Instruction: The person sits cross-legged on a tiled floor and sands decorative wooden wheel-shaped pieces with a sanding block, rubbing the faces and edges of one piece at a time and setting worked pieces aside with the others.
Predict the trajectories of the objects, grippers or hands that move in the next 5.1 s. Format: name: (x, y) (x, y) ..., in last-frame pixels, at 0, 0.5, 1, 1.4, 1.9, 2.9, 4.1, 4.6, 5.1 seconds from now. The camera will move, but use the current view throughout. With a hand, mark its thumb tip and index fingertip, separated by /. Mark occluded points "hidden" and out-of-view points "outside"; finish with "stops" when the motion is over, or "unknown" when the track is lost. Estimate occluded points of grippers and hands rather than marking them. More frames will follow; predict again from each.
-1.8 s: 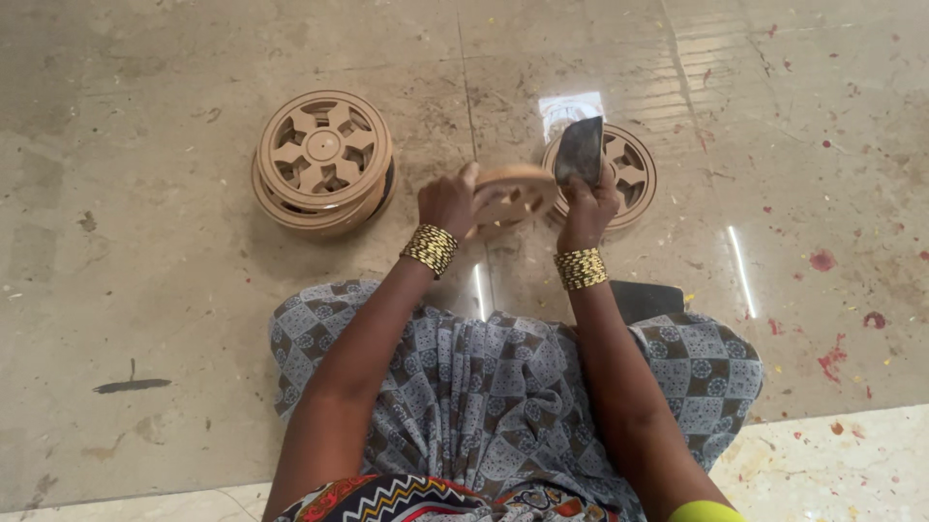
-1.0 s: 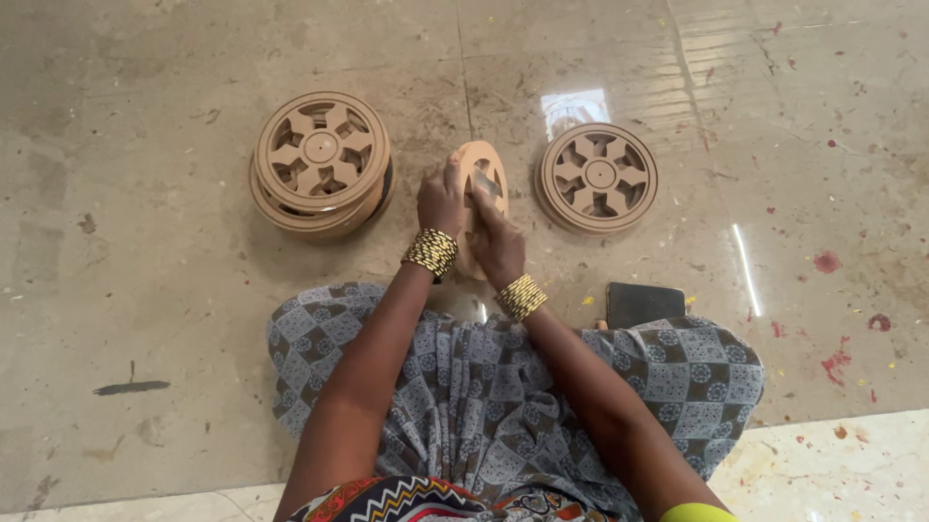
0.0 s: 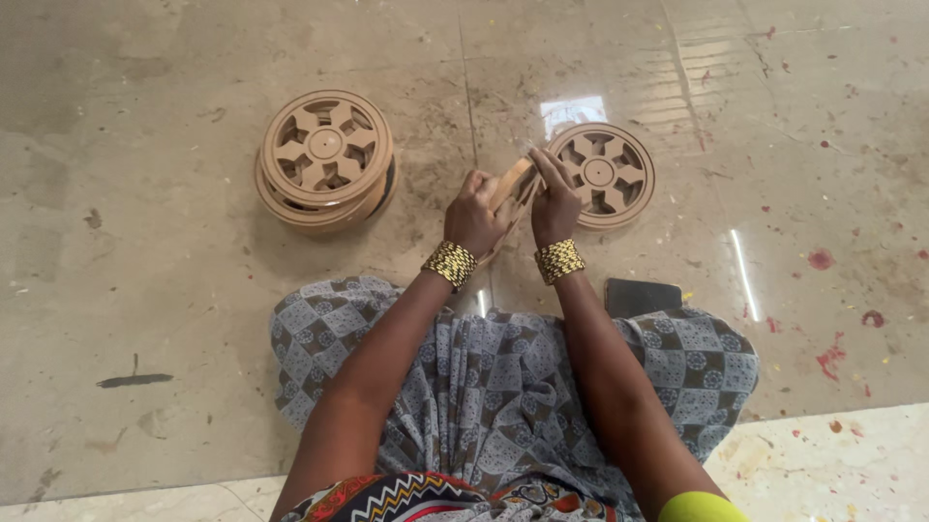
wooden cut-out wheel: (508, 207) (493, 214) (487, 208) (487, 202) (486, 201) (495, 212) (496, 225) (507, 223) (492, 194)
dark gray sanding pad: (531, 167) (531, 172) (505, 164) (499, 226) (495, 201) (515, 200) (535, 174) (542, 177) (532, 216)
left hand: (509, 200)/(499, 181) (494, 184)/(477, 181) (478, 171)/(473, 187) (472, 155)/(468, 153) (465, 159)/(466, 155) (490, 184)/(485, 177) (503, 209)/(488, 194) (503, 220)/(489, 202) (436, 172)/(443, 172)
right hand: (538, 178)/(527, 153) (528, 182)/(523, 165) (486, 199)/(499, 166) (489, 235)/(488, 237) (479, 225)/(486, 194) (509, 202)/(524, 184) (525, 182)/(538, 149) (543, 185)/(532, 170) (540, 205)/(535, 196)

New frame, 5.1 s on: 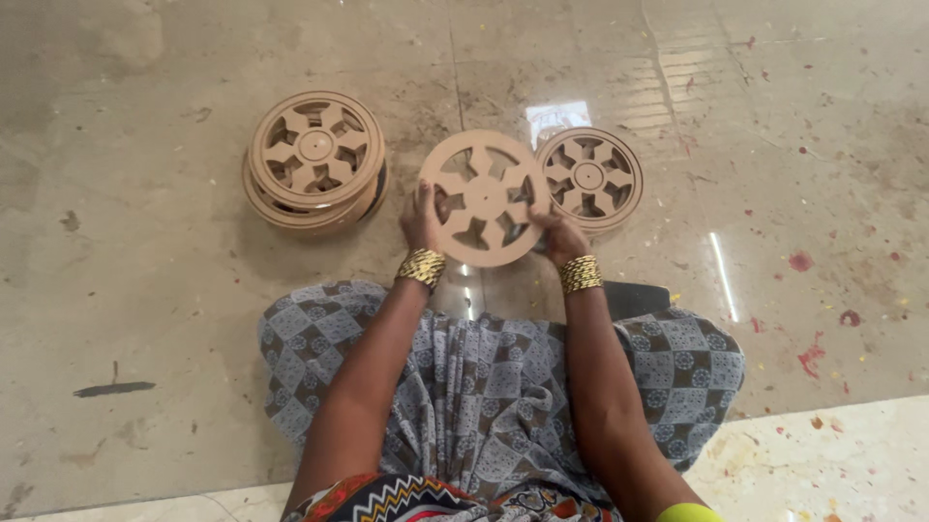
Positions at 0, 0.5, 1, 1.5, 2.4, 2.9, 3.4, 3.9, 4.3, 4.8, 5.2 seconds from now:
wooden cut-out wheel: (483, 197) (580, 169) (596, 175) stops
wooden cut-out wheel: (315, 145) (315, 145) (315, 145) (315, 145) (392, 155) (468, 205) (470, 210) (486, 214) (499, 214) stops
dark gray sanding pad: (523, 219) (564, 212) (607, 204) (498, 172) (436, 200) (521, 193) (473, 215) (502, 202) (497, 189) (514, 167) (499, 182)
left hand: (426, 175)/(433, 174) (559, 188)/(549, 173) (577, 206)/(567, 178) (447, 157)/(454, 160) (379, 174)/(381, 180) (451, 161)/(434, 169) (439, 160)/(457, 179) (466, 166)/(477, 202) (506, 204)/(497, 180) stops
right hand: (531, 208)/(525, 199) (622, 201)/(625, 193) (622, 203)/(636, 183) (504, 174)/(507, 152) (445, 189)/(442, 186) (517, 201)/(527, 189) (467, 224)/(475, 190) (507, 209)/(517, 175) (518, 197)/(511, 174) (514, 189)/(511, 160) (514, 189)/(499, 168)

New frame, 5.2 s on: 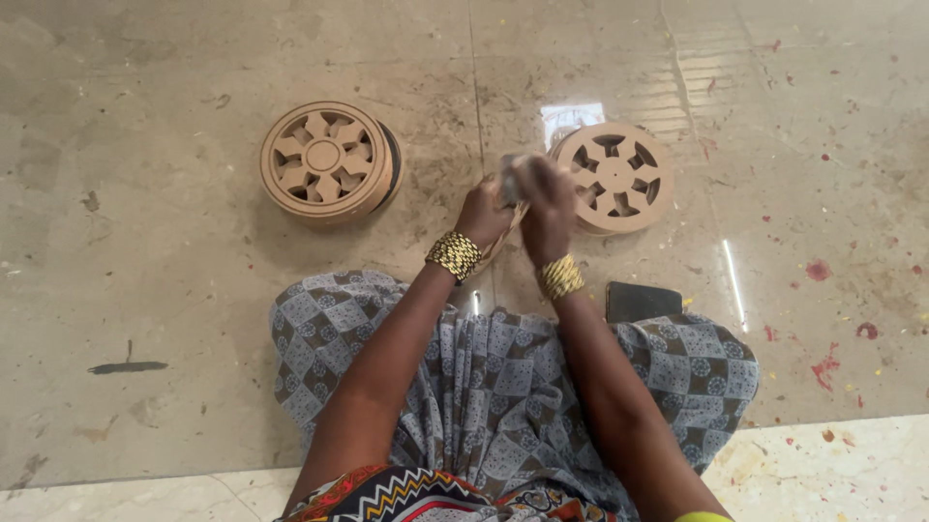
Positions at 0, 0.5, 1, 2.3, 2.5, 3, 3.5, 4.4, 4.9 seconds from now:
dark gray sanding pad: (514, 178) (542, 163) (545, 186) (502, 171) (498, 173) (488, 178) (485, 179) (529, 174) (554, 181)
left hand: (513, 199)/(512, 176) (501, 212)/(508, 181) (493, 224)/(499, 191) (491, 211)/(484, 192) (489, 217)/(482, 199) (501, 197)/(485, 175) (497, 196)/(481, 178) (538, 196)/(516, 174) (516, 199)/(498, 178)
right hand: (528, 187)/(514, 165) (543, 181)/(532, 159) (538, 193)/(529, 167) (523, 188)/(505, 165) (535, 200)/(529, 173) (525, 185)/(499, 167) (529, 184)/(509, 165) (558, 188)/(532, 152) (539, 187)/(538, 163)

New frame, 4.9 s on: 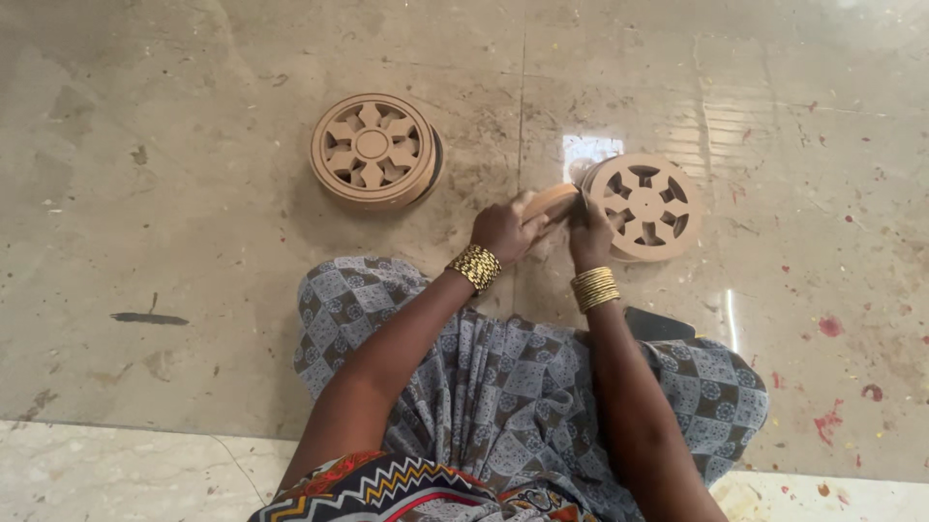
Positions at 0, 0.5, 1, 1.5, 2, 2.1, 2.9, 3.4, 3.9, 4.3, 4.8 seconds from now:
wooden cut-out wheel: (547, 219) (512, 219) (525, 218) (535, 222) (531, 218) (531, 218) (530, 222) (519, 218) (513, 210) (515, 211) (548, 227)
dark gray sanding pad: (584, 203) (523, 221) (550, 208) (578, 194) (541, 195) (541, 194) (536, 211) (528, 226) (513, 225) (523, 224) (605, 194)
left hand: (545, 214)/(530, 192) (506, 171)/(505, 161) (525, 175)/(517, 164) (541, 183)/(529, 166) (528, 177)/(533, 162) (528, 179)/(532, 164) (518, 179)/(516, 166) (523, 177)/(517, 164) (510, 171)/(507, 159) (514, 172)/(511, 158) (551, 238)/(553, 206)
right hand: (568, 206)/(570, 183) (514, 231)/(520, 196) (529, 231)/(534, 195) (579, 203)/(583, 177) (534, 207)/(530, 189) (540, 202)/(533, 185) (540, 226)/(539, 198) (518, 232)/(513, 213) (500, 242)/(520, 204) (515, 231)/(521, 205) (601, 203)/(604, 183)

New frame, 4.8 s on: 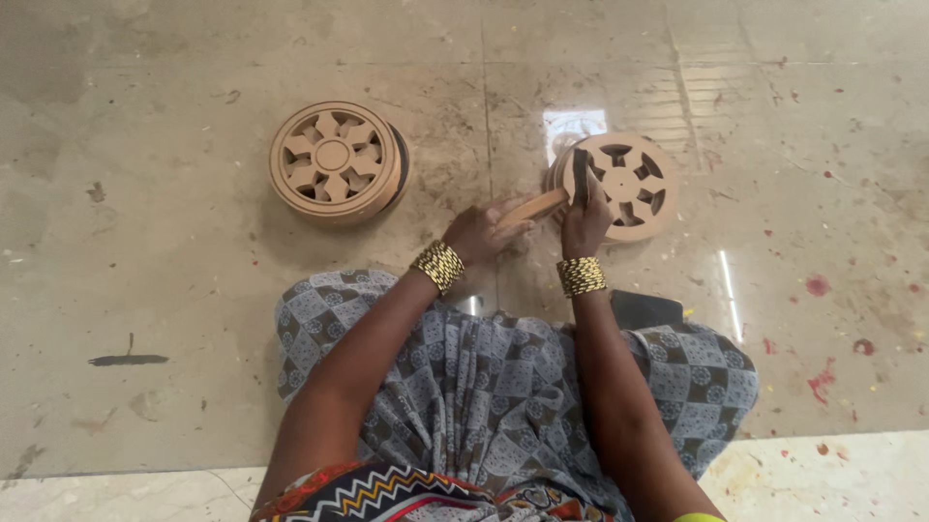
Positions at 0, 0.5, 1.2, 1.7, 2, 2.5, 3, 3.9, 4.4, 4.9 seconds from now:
wooden cut-out wheel: (525, 218) (497, 212) (479, 219) (470, 217) (477, 220) (483, 217) (484, 211) (469, 223) (476, 212) (482, 208)
dark gray sanding pad: (581, 177) (542, 193) (494, 218) (483, 214) (497, 213) (501, 231) (499, 212) (494, 177) (489, 238) (475, 244)
left hand: (529, 229)/(529, 195) (506, 165)/(472, 146) (490, 173)/(472, 147) (470, 163)/(458, 147) (487, 170)/(475, 149) (499, 167)/(485, 143) (472, 158)/(479, 146) (452, 183)/(452, 164) (472, 164)/(457, 149) (478, 152)/(474, 148)
right hand: (578, 186)/(579, 165) (547, 213)/(548, 194) (482, 228)/(481, 216) (476, 224)/(485, 197) (487, 214)/(499, 190) (494, 218)/(494, 209) (489, 204)/(491, 178) (480, 189)/(486, 162) (469, 252)/(478, 236) (473, 254)/(481, 230)

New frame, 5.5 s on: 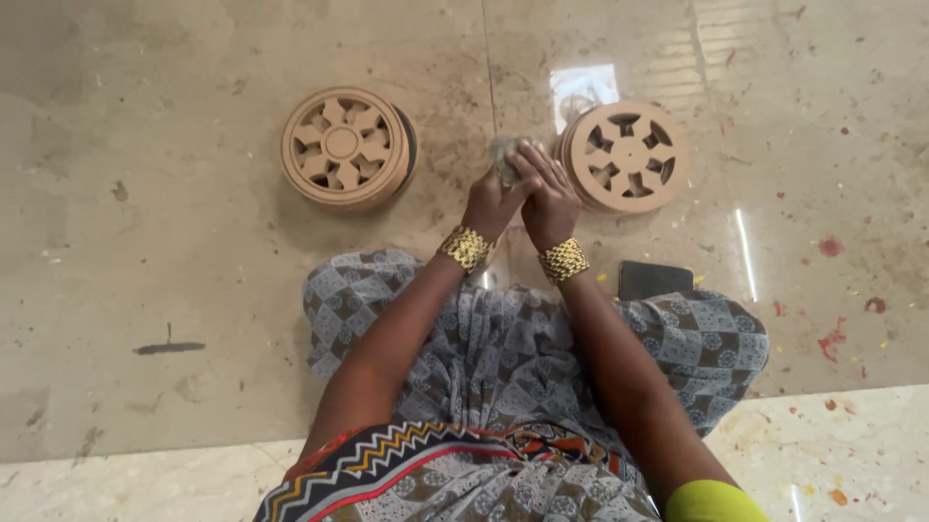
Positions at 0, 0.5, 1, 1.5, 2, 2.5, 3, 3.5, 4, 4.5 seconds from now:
wooden cut-out wheel: (512, 193) (504, 192) (503, 193) (496, 192) (500, 189) (490, 190) (500, 187) (509, 201) (494, 199) (482, 197)
dark gray sanding pad: (507, 158) (517, 149) (540, 135) (529, 159) (499, 157) (480, 201) (498, 175) (540, 175) (514, 183) (500, 191)
left hand: (531, 179)/(518, 157) (515, 188)/(511, 160) (512, 183)/(497, 148) (493, 160)/(491, 164) (476, 146)/(487, 171) (452, 138)/(477, 149) (466, 151)/(480, 166) (493, 196)/(489, 199) (478, 174)/(467, 173) (465, 158)/(458, 166)
right hand: (528, 171)/(518, 155) (540, 172)/(515, 142) (539, 143)/(530, 119) (520, 169)/(520, 153) (494, 177)/(494, 151) (488, 212)/(481, 192) (497, 192)/(496, 166) (522, 177)/(527, 156) (501, 199)/(503, 173) (493, 211)/(493, 188)

